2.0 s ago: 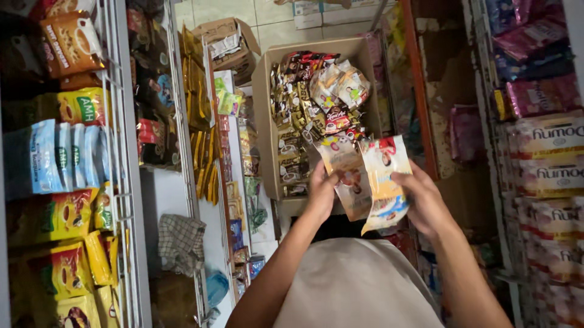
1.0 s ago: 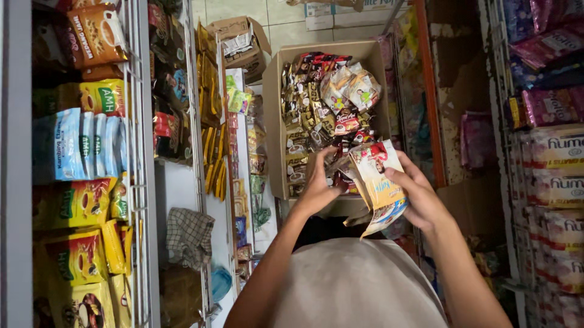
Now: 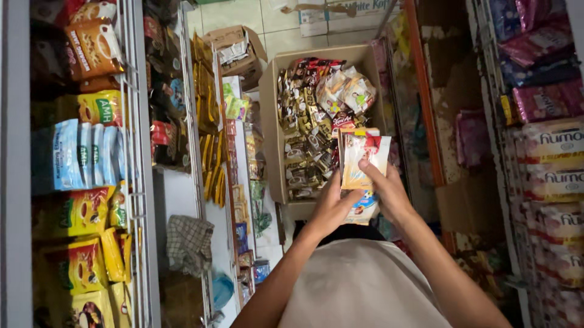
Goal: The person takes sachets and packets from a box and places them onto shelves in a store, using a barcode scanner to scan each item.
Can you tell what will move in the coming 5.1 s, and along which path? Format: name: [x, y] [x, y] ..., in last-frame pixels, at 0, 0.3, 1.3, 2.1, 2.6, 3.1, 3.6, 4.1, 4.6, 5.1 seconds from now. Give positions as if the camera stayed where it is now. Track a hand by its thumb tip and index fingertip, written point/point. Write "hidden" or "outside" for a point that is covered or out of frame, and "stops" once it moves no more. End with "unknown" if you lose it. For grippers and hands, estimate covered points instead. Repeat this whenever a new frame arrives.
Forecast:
orange and white White Koffie sachet bundle: [362, 171] [383, 161] [353, 184] [325, 182] [326, 285] outside outside outside outside outside
large open cardboard box of sachets: [327, 129] [327, 129] [327, 129] [327, 129] [327, 129] [327, 129] [327, 129] [327, 129] [327, 129] [351, 127]
left hand: [362, 190]/[355, 164] [318, 177]/[321, 176] [329, 177]/[347, 170] [293, 186]/[307, 174] [334, 304]/[289, 297] outside unknown
right hand: [365, 162]/[359, 156] [396, 155]/[384, 147] [350, 162]/[353, 151] [331, 193]/[328, 180] [332, 289]/[310, 268] outside unknown

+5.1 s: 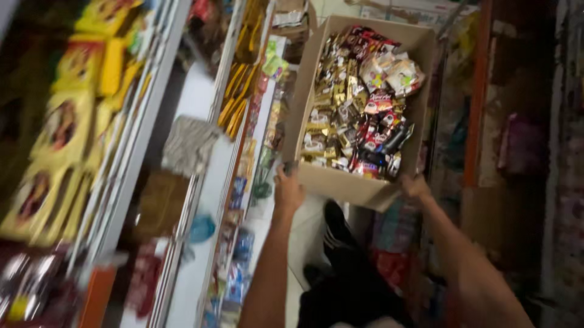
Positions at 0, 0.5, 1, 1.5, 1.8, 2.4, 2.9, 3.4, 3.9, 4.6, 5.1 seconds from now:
large open cardboard box of sachets: [363, 109] [376, 92] [380, 94] [373, 144] [298, 237] stops
long cream and orange sachet strip: [392, 74] [392, 74] [392, 74] [392, 74] [378, 121] [365, 143] outside outside outside outside [252, 270]
black handheld barcode scanner: [394, 139] [394, 139] [394, 139] [394, 139] [394, 139] [396, 200] outside outside outside outside outside
left hand: [301, 187]/[294, 166] [327, 156]/[324, 150] [328, 172]/[329, 172] [330, 220]/[329, 223] [374, 155]/[376, 135] [342, 192]/[345, 191] [316, 327]/[301, 267] outside/[277, 302] [282, 327]/[286, 299] [292, 287]/[271, 240] [270, 230]/[268, 201]
right hand: [395, 170]/[417, 169] [419, 154]/[433, 147] [430, 163]/[438, 159] [421, 233]/[427, 228] [375, 230]/[367, 221] [379, 219]/[376, 213] [333, 279]/[333, 266] outside outside outside/[356, 306] outside

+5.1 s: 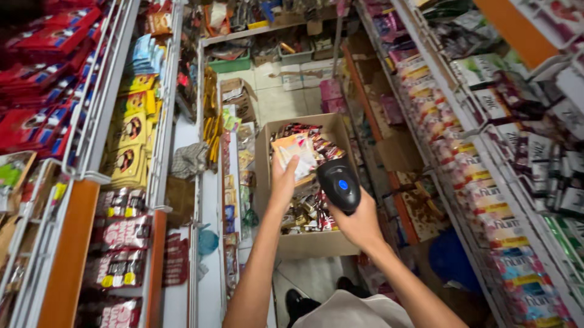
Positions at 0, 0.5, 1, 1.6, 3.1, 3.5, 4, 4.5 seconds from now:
long cream and orange sachet strip: [297, 157] [294, 157] [297, 155] [294, 159] [357, 223] [362, 219] [371, 199] [376, 190]
black handheld barcode scanner: [339, 185] [305, 188] [283, 186] [283, 193] [350, 184] [393, 169] [431, 148] [431, 149]
left hand: [296, 157]/[289, 145] [292, 156]/[287, 145] [287, 153]/[290, 146] [285, 155]/[285, 146] [355, 259]/[350, 243] [377, 235]/[357, 210] [380, 209]/[374, 197] [382, 204]/[359, 187]
right hand: [328, 202]/[333, 186] [330, 218]/[333, 199] [327, 229]/[326, 208] [321, 240]/[320, 218] [372, 207]/[376, 205] [394, 193]/[392, 192] [395, 205]/[396, 196] [400, 196]/[404, 192]

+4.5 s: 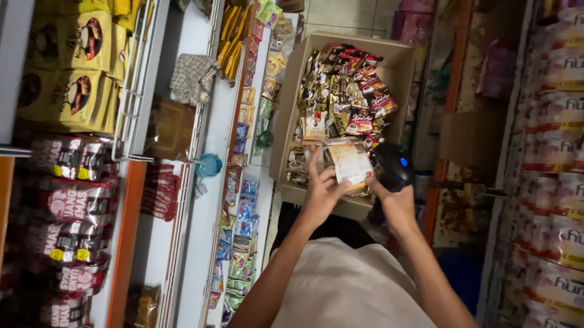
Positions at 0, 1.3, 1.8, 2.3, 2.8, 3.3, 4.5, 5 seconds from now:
long cream and orange sachet strip: [349, 164] [352, 176] [353, 169] [343, 153] [350, 169] [356, 174] [355, 170] [363, 174]
black handheld barcode scanner: [392, 170] [394, 181] [402, 163] [363, 193] [387, 180] [401, 163] [393, 186] [409, 167]
left hand: [346, 182]/[330, 156] [347, 184]/[341, 150] [348, 186]/[350, 173] [343, 171]/[345, 157] [345, 181]/[351, 165] [354, 190]/[357, 177] [354, 189]/[360, 167] [358, 183]/[360, 170]
right hand: [368, 181]/[374, 178] [367, 191]/[374, 188] [380, 171]/[382, 169] [350, 212]/[352, 209] [365, 192]/[373, 190] [379, 172]/[380, 173] [371, 201]/[374, 195] [388, 180]/[389, 174]

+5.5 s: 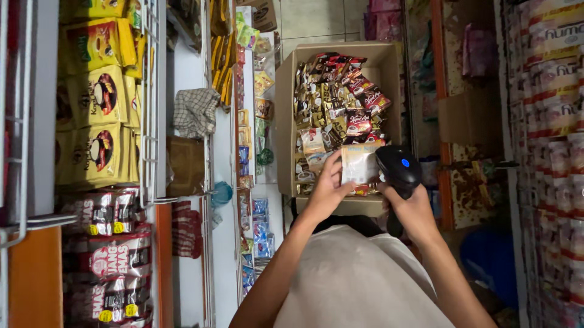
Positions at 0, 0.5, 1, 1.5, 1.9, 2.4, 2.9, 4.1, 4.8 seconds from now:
long cream and orange sachet strip: [360, 164] [351, 153] [352, 153] [364, 156] [354, 159] [346, 143] [349, 143] [354, 156] [352, 155]
black handheld barcode scanner: [398, 171] [376, 193] [388, 185] [410, 154] [399, 154] [369, 186] [373, 186] [394, 162] [398, 159]
left hand: [354, 184]/[343, 150] [349, 178]/[331, 143] [347, 178]/[331, 143] [357, 186]/[349, 147] [350, 175]/[349, 156] [349, 169]/[345, 141] [351, 167]/[347, 141] [347, 166]/[351, 146] [353, 176]/[355, 160]
right hand: [382, 188]/[382, 184] [367, 213]/[364, 208] [373, 203]/[374, 199] [379, 169]/[389, 162] [381, 167]/[382, 162] [362, 208]/[364, 203] [368, 208]/[370, 196] [368, 176]/[373, 170] [383, 176]/[385, 172]

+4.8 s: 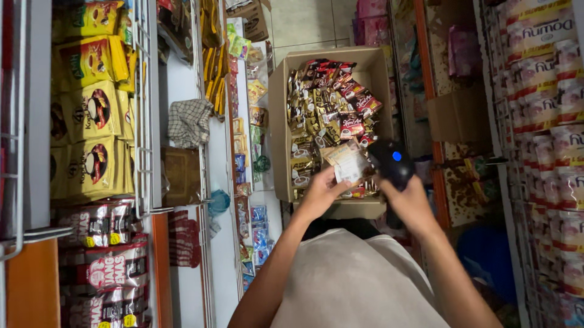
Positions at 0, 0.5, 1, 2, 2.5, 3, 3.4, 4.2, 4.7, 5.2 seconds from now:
long cream and orange sachet strip: [347, 163] [344, 157] [352, 178] [342, 155] [340, 156] [340, 155] [340, 154] [338, 155] [356, 189] [350, 180]
black handheld barcode scanner: [391, 164] [364, 196] [385, 168] [366, 197] [368, 195] [369, 195] [366, 198] [359, 203] [398, 170] [390, 173]
left hand: [349, 184]/[350, 168] [345, 178]/[347, 163] [344, 183]/[351, 169] [349, 175]/[346, 158] [347, 174]/[344, 155] [335, 166]/[339, 155] [331, 162]/[339, 160] [332, 166]/[339, 166] [331, 166]/[355, 170] [353, 198]/[350, 175]
right hand: [377, 181]/[379, 177] [359, 217]/[361, 210] [369, 182]/[372, 178] [361, 218]/[361, 215] [359, 216]/[359, 214] [361, 215]/[359, 213] [359, 218]/[357, 215] [358, 224]/[362, 203] [375, 181]/[382, 176] [378, 188]/[378, 185]

